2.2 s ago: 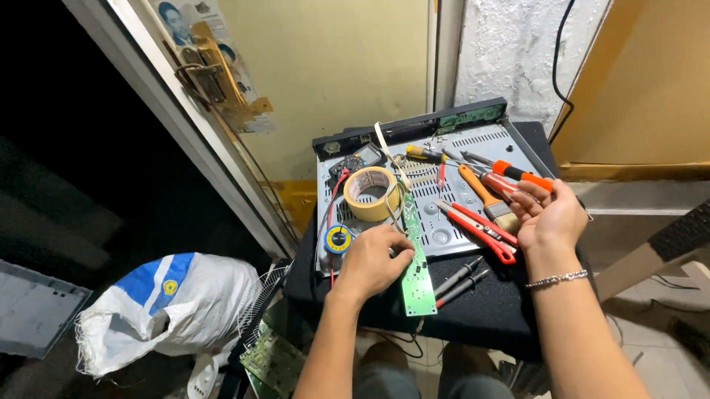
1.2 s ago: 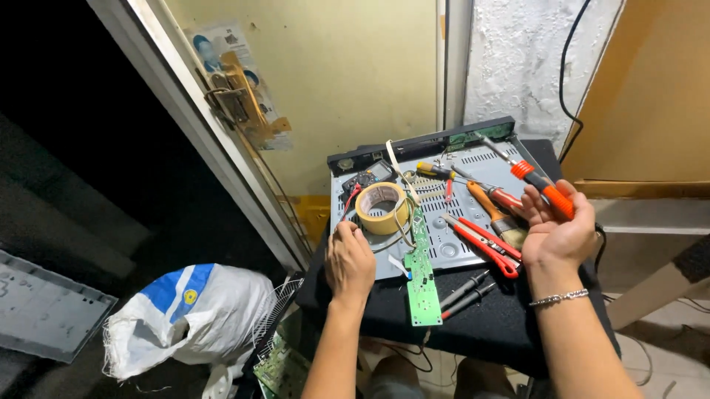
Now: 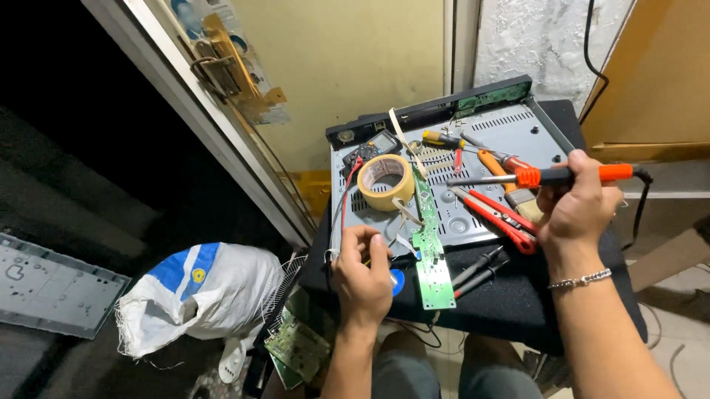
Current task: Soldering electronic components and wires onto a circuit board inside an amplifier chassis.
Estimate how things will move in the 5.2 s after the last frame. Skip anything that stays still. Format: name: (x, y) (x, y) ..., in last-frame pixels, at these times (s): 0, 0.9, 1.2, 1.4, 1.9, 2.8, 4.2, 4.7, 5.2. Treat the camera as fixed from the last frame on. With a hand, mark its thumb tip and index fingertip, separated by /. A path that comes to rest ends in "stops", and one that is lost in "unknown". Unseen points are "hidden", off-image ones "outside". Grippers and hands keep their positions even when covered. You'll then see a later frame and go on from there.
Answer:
orange and black soldering iron: (552, 175) (515, 197) stops
blue and yellow solder wire spool: (389, 280) (403, 273) (405, 273) (405, 273) (407, 273) (408, 272) (412, 270) stops
left hand: (376, 238)/(380, 237) (397, 239)/(399, 239) (397, 239)/(399, 239) (398, 239)/(400, 240) (396, 238)/(398, 239) (396, 239)/(397, 239) (397, 240)/(399, 241) stops
right hand: (577, 155)/(564, 171) (517, 170)/(524, 193) (518, 171)/(524, 193) (518, 169)/(524, 193) (516, 172)/(526, 196) (517, 171)/(528, 196) (517, 171)/(516, 191) (524, 171)/(526, 194) (521, 172)/(528, 195)

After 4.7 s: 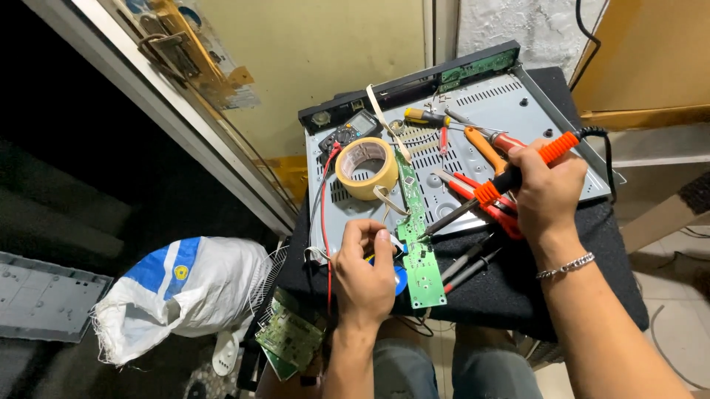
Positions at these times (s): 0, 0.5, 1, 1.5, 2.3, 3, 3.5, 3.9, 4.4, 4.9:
orange and black soldering iron: (509, 180) (507, 181) (506, 181) (505, 181) (505, 181) (507, 180) (526, 171) (527, 172) (512, 180) (508, 183)
blue and yellow solder wire spool: (396, 277) (398, 277) (399, 278) (399, 279) (399, 279) (392, 275) (356, 229) (340, 225) stops
left hand: (380, 234)/(382, 233) (384, 234)/(386, 234) (386, 235)/(388, 235) (387, 235)/(390, 235) (389, 237)/(390, 235) (377, 233)/(378, 230) (342, 202)/(343, 201) (393, 221)/(395, 221) (409, 236)/(410, 235) (412, 237)/(414, 240)
right hand: (514, 149)/(517, 174) (512, 150)/(520, 175) (511, 151)/(520, 178) (511, 150)/(517, 176) (512, 150)/(518, 178) (514, 148)/(517, 175) (544, 145)/(539, 161) (545, 145)/(543, 163) (521, 150)/(523, 172) (516, 152)/(521, 179)

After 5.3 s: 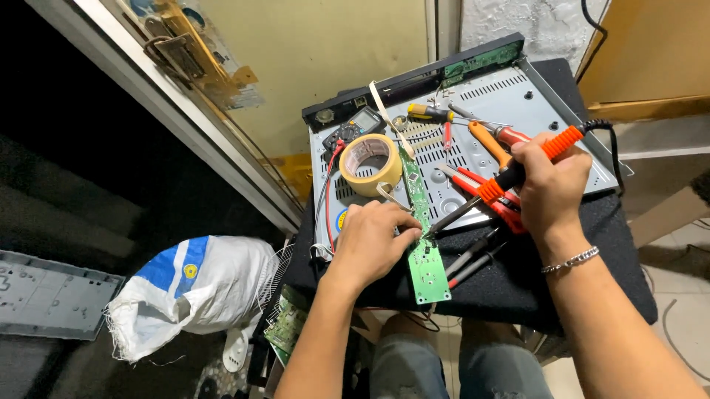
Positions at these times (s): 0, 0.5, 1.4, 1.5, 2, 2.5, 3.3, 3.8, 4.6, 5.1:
orange and black soldering iron: (511, 176) (511, 177) (511, 177) (511, 177) (511, 178) (518, 173) (530, 168) (548, 131) (486, 243) (480, 241)
long narrow green circuit board: (423, 235) (423, 235) (423, 235) (423, 235) (423, 235) (423, 235) (423, 235) (418, 233) (442, 219) (442, 215)
left hand: (417, 231)/(419, 232) (418, 234)/(419, 234) (418, 234)/(420, 236) (419, 234)/(419, 236) (418, 234)/(419, 235) (418, 233)/(418, 236) (416, 233)/(419, 232) (416, 282)/(407, 266) (440, 239)/(437, 232) (452, 231)/(450, 227)
right hand: (519, 144)/(517, 166) (518, 146)/(516, 167) (518, 146)/(516, 168) (519, 147)/(517, 169) (518, 146)/(516, 164) (528, 142)/(530, 165) (548, 141)/(543, 157) (567, 133)/(557, 112) (465, 290)/(475, 244) (460, 286)/(469, 238)

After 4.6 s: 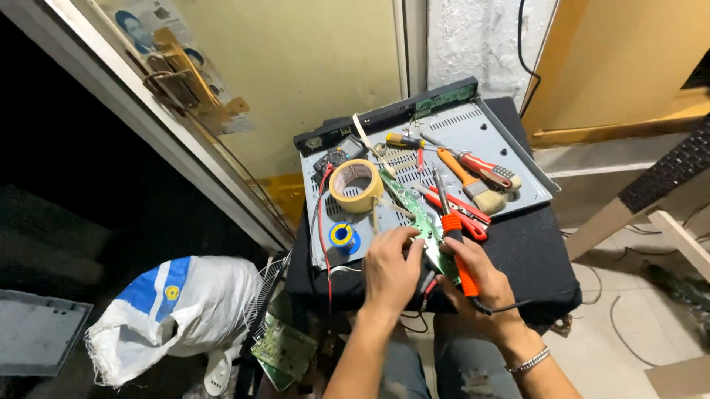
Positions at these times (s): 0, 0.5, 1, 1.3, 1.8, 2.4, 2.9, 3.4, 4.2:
orange and black soldering iron: (456, 242) (452, 240) (450, 241) (450, 240) (452, 241) (471, 245) (512, 249) (504, 282) (494, 277)
blue and yellow solder wire spool: (344, 237) (344, 237) (344, 237) (344, 237) (344, 237) (344, 237) (330, 248) (403, 251) (404, 250)
left hand: (421, 240)/(418, 235) (430, 235)/(428, 231) (428, 236)/(425, 234) (427, 235)/(424, 236) (427, 235)/(425, 234) (351, 230)/(330, 211) (328, 239)/(325, 230) (416, 244)/(409, 249) (414, 244)/(409, 249)
right hand: (442, 279)/(448, 242) (438, 277)/(443, 238) (437, 276)/(441, 239) (437, 277)/(441, 239) (438, 279)/(442, 238) (459, 271)/(465, 246) (510, 261)/(513, 242) (505, 278)/(499, 271) (495, 272)/(489, 266)

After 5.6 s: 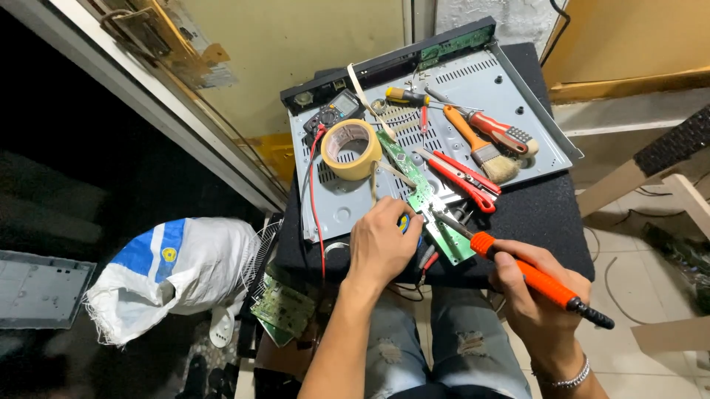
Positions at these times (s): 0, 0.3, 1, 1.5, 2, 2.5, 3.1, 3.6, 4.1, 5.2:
orange and black soldering iron: (505, 258) (506, 258) (505, 258) (506, 259) (506, 258) (506, 258) (503, 258) (502, 259) (517, 260) (502, 236)
blue and yellow solder wire spool: (404, 224) (404, 223) (404, 223) (404, 223) (372, 211) (330, 191) stops
left hand: (418, 218)/(410, 222) (418, 217)/(410, 221) (419, 217)/(409, 221) (419, 218)/(411, 222) (384, 196)/(377, 203) (406, 187)/(400, 177) (430, 205)/(430, 203) (428, 207)/(429, 206) (427, 208)/(429, 206) (346, 167)/(341, 156)
right hand: (506, 255)/(498, 246) (504, 255)/(497, 245) (506, 256)/(499, 246) (506, 255)/(500, 245) (505, 255)/(498, 248) (506, 255)/(498, 247) (503, 255)/(496, 249) (502, 256)/(493, 249) (523, 259)/(517, 246) (473, 259)/(495, 227)

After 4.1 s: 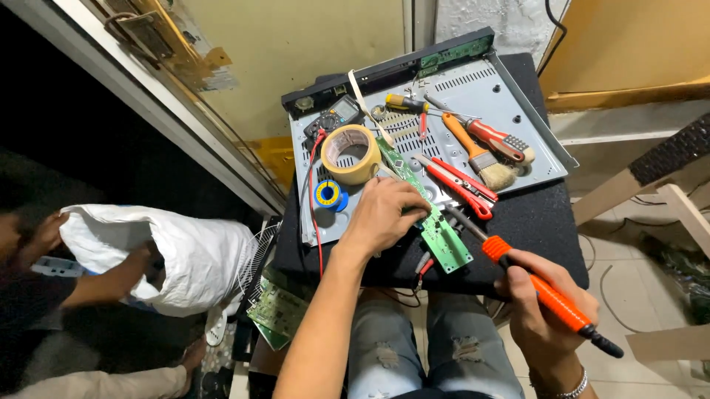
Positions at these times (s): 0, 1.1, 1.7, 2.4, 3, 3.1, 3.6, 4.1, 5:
orange and black soldering iron: (515, 267) (499, 243) (504, 242) (523, 259) (517, 256) (517, 256) (516, 247) stops
blue and yellow solder wire spool: (331, 196) (328, 193) (327, 209) (412, 247) (410, 243) (411, 243) (409, 242) (409, 241) (405, 247)
left hand: (426, 214)/(428, 213) (347, 173)/(343, 162) (325, 199)/(319, 189) (422, 237)/(417, 226) (420, 234)/(416, 226) (421, 233)/(417, 227) (419, 233)/(415, 226) (418, 232)/(415, 226) (412, 232)/(411, 227)
right hand: (520, 266)/(514, 254) (472, 266)/(493, 234) (479, 265)/(499, 233) (527, 250)/(518, 248) (519, 248)/(512, 246) (521, 247)/(512, 247) (521, 237)/(511, 238) stops

